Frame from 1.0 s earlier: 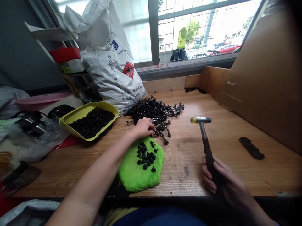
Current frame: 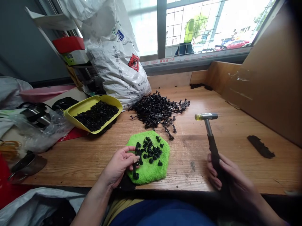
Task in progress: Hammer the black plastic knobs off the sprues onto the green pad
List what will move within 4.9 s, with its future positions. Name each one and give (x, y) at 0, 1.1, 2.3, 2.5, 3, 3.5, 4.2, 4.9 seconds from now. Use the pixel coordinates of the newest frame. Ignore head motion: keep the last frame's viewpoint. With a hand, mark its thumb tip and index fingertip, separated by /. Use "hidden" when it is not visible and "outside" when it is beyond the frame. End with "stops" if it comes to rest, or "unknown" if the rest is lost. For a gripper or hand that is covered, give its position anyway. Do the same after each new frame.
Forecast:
small hammer with yellow tip and black handle: (213, 144) (212, 145) (171, 161) (180, 145) (169, 158) (179, 148) (182, 147) (173, 141)
black plastic sprue with knobs: (137, 159) (137, 163) (136, 162) (135, 162) (135, 163) (133, 159) (139, 143) (138, 143)
left hand: (141, 156)/(137, 149) (142, 158)/(139, 152) (142, 157)/(138, 152) (141, 157)/(137, 152) (142, 158)/(138, 153) (137, 154)/(133, 149) (140, 142)/(138, 138) (141, 142)/(136, 139)
right hand: (220, 160)/(213, 161) (217, 160)/(211, 161) (190, 173)/(192, 178) (193, 167)/(192, 171) (186, 167)/(189, 173) (193, 163)/(187, 164) (196, 158)/(187, 152) (187, 156)/(183, 158)

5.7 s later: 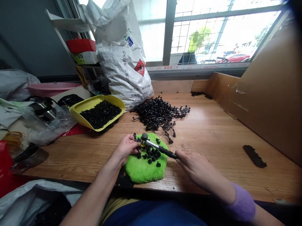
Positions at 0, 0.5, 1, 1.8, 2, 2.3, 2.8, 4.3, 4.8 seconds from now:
small hammer with yellow tip and black handle: (163, 150) (219, 150) (223, 151) (224, 151) (225, 151) (225, 153) (226, 153) (225, 149) (226, 149)
right hand: (179, 160)/(180, 166) (226, 160)/(221, 168) (227, 164)/(222, 166) (229, 166)/(223, 167) (229, 165)/(224, 167) (230, 165)/(223, 167) (231, 166)/(224, 168) (234, 165)/(223, 165) (233, 164)/(224, 165)

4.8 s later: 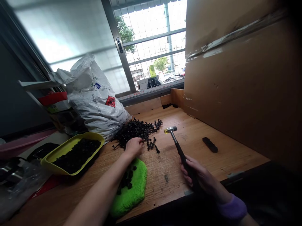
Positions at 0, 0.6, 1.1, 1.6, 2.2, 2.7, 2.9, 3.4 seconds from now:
small hammer with yellow tip and black handle: (179, 149) (177, 151) (176, 152) (156, 161) (132, 172) (128, 183) (125, 185) (140, 168)
black plastic sprue with knobs: (142, 142) (94, 190) (101, 190) (101, 193) (100, 190) (99, 192) (99, 190) (101, 186)
left hand: (143, 143)/(142, 145) (94, 184)/(94, 182) (100, 185)/(100, 185) (102, 185)/(100, 187) (103, 182)/(98, 186) (103, 183)/(98, 187) (103, 182)/(99, 187) (106, 180)/(107, 179)
right hand: (186, 160)/(182, 163) (185, 161)/(181, 165) (181, 162)/(180, 166) (162, 174)/(162, 174) (139, 188)/(140, 190) (139, 187)/(143, 192) (139, 190)/(143, 194) (149, 178)/(147, 179)

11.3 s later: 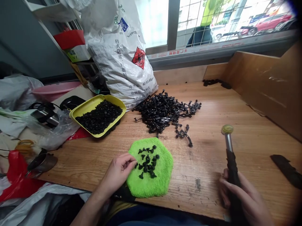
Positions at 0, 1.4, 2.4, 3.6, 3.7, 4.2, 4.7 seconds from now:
small hammer with yellow tip and black handle: hidden hidden (230, 163) (156, 167) (159, 161) (164, 153) (155, 159)
black plastic sprue with knobs: (184, 134) (184, 134) (120, 163) (128, 162) stops
left hand: (135, 161)/(135, 165) (161, 133)/(161, 133) (122, 159)/(121, 155) (129, 157)/(125, 158) stops

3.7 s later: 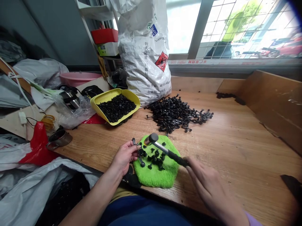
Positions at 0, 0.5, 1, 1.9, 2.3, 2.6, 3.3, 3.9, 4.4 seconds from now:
small hammer with yellow tip and black handle: (171, 154) (178, 147) (167, 152) (175, 150) (175, 150) (171, 146) (167, 145) (164, 148) (165, 146)
left hand: (141, 146)/(137, 147) (141, 146)/(137, 147) (142, 146)/(137, 146) (143, 145)/(142, 146) (144, 145)/(142, 147) (144, 145)/(142, 147) (144, 145)/(143, 146) (144, 145)/(143, 147) (145, 145)/(141, 149)
right hand: (186, 170)/(182, 169) (194, 164)/(189, 166) (186, 165)/(186, 171) (191, 162)/(192, 170) (190, 162)/(191, 169) (186, 158)/(187, 165) (183, 154)/(184, 160) (180, 154)/(183, 161) (179, 155)/(181, 161)

